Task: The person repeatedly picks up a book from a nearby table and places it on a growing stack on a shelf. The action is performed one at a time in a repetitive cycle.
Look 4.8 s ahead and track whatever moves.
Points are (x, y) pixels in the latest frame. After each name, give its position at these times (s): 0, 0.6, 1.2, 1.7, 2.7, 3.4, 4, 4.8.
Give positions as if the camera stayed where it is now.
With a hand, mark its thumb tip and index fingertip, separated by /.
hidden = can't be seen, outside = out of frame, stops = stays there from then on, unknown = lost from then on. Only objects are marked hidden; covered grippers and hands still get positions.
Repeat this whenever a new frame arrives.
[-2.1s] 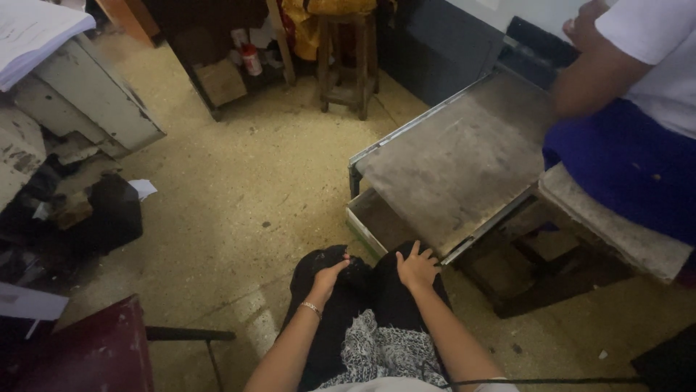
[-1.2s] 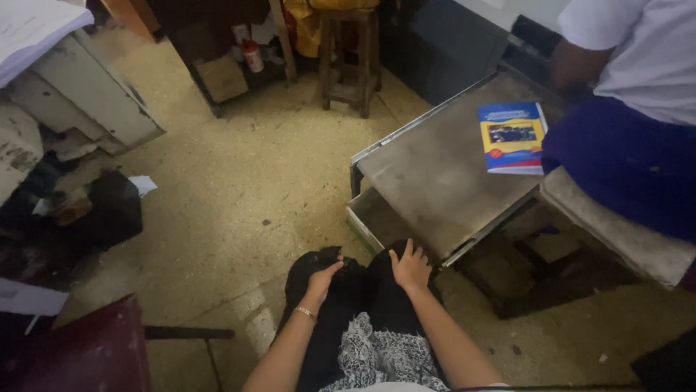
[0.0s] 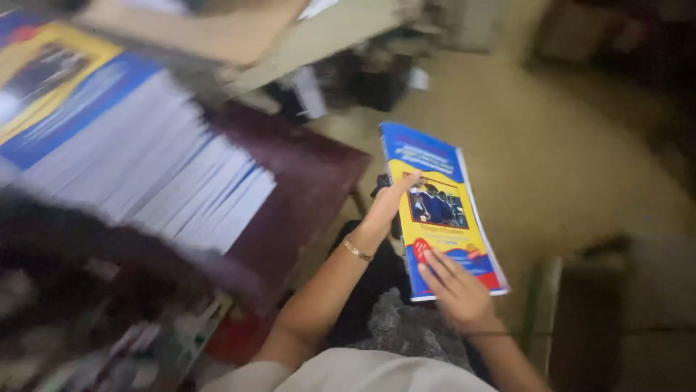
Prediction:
blue and yellow book: (440, 212) (346, 300) (329, 303) (232, 23) (59, 76) (32, 84) hidden hidden
black cloth rag: (383, 187) (313, 241) (242, 289) (202, 325) (173, 364) (291, 244) (417, 253) (484, 290)
left hand: (418, 177)/(423, 192) (364, 258)/(359, 215) (302, 290)/(259, 302) (217, 291)/(232, 295) (178, 321)/(201, 339) (303, 244)/(304, 235) (423, 248)/(415, 248) (493, 289)/(492, 282)
right hand: (436, 292)/(420, 270) (396, 237)/(397, 213) (443, 225)/(426, 200) outside (178, 42)/(202, 17) (414, 249)/(430, 235) (461, 273)/(493, 267) (535, 326)/(574, 339)

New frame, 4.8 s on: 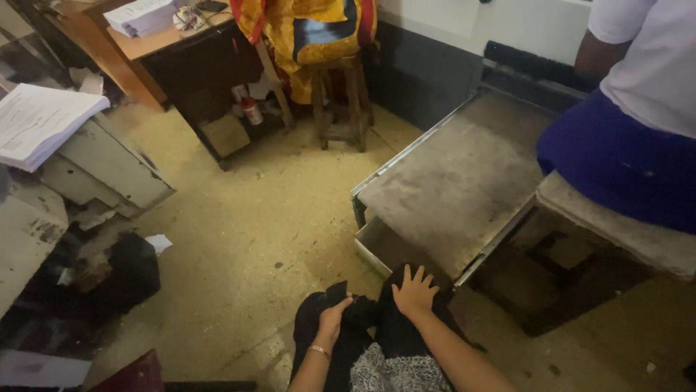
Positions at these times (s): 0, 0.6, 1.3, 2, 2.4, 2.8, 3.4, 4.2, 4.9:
blue and yellow book: hidden hidden hidden hidden hidden (515, 131) (515, 131) (240, 345) outside
black cloth rag: (352, 305) (353, 306) (353, 307) (353, 309) (353, 310) (352, 310) (322, 339) (178, 380) outside
left hand: (354, 297)/(350, 294) (354, 299)/(351, 299) (353, 300)/(350, 295) (352, 302)/(350, 298) (352, 302)/(349, 298) (351, 302)/(349, 299) (321, 335)/(316, 332) (203, 332)/(213, 346) outside/(199, 371)
right hand: (391, 284)/(409, 264) (391, 285)/(408, 265) (391, 286)/(407, 265) (390, 287)/(406, 265) (389, 287)/(405, 266) (389, 287)/(404, 266) (417, 283)/(431, 240) outside (252, 357)/(258, 349)

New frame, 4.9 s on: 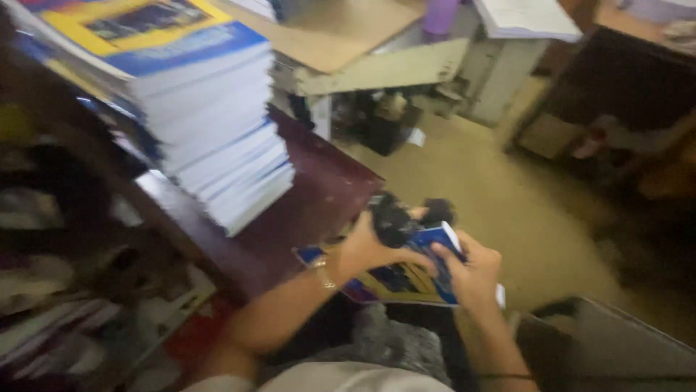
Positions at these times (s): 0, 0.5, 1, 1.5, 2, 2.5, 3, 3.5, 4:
blue and yellow book: (397, 274) (379, 279) (355, 67) (142, 16) (142, 8) (140, 16) (140, 16) hidden hidden
black cloth rag: (391, 220) (281, 258) (175, 292) (154, 327) (154, 321) (201, 318) (387, 243) (415, 298) (457, 326)
left hand: (433, 271)/(438, 212) (325, 275)/(300, 267) (213, 264)/(200, 267) (162, 292)/(184, 317) (166, 289)/(178, 305) (234, 338)/(221, 306) (378, 243)/(378, 242) (418, 293)/(409, 300) (474, 324)/(459, 319)
right hand: (437, 245)/(442, 248) (441, 276)/(435, 252) (424, 63)/(411, 56) (249, 35)/(245, 19) (237, 27)/(244, 22) (381, 176)/(410, 151) (403, 296)/(423, 286) (457, 330)/(490, 333) (497, 364)/(528, 385)

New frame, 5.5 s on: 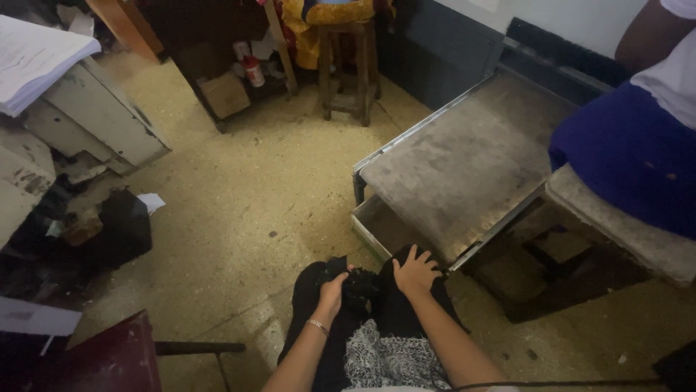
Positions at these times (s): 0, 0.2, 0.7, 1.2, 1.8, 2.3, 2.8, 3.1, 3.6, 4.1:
blue and yellow book: hidden hidden hidden (538, 82) (538, 82) (399, 205) (202, 313) outside outside hidden
black cloth rag: (355, 283) (355, 282) (355, 282) (355, 282) (330, 296) (277, 344) (174, 336) outside outside outside
left hand: (354, 270)/(349, 274) (357, 266)/(351, 269) (357, 268)/(348, 273) (355, 270)/(347, 274) (323, 281)/(319, 300) (266, 334)/(271, 338) (196, 297)/(208, 300) (191, 370)/(189, 356) outside outside
right hand: (394, 259)/(417, 247) (394, 259)/(417, 246) (394, 258)/(417, 246) (395, 259)/(417, 247) (391, 247)/(405, 230) (394, 244)/(391, 232) (300, 346)/(267, 348) (221, 319)/(190, 265) (225, 328)/(223, 312) unknown

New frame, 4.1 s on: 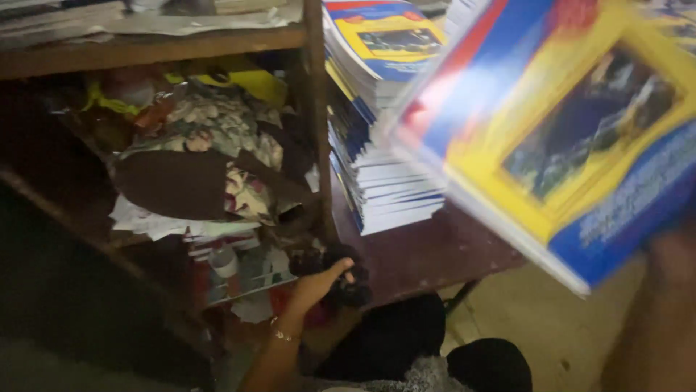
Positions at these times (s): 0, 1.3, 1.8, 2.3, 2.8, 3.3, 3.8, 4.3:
blue and yellow book: hidden (401, 42) (387, 37) hidden hidden hidden hidden hidden
black cloth rag: (332, 272) (323, 291) (384, 270) (490, 347) outside outside stops
left hand: (358, 260)/(347, 262) (347, 278)/(344, 299) (406, 280)/(388, 287) (486, 349)/(501, 350) outside outside stops

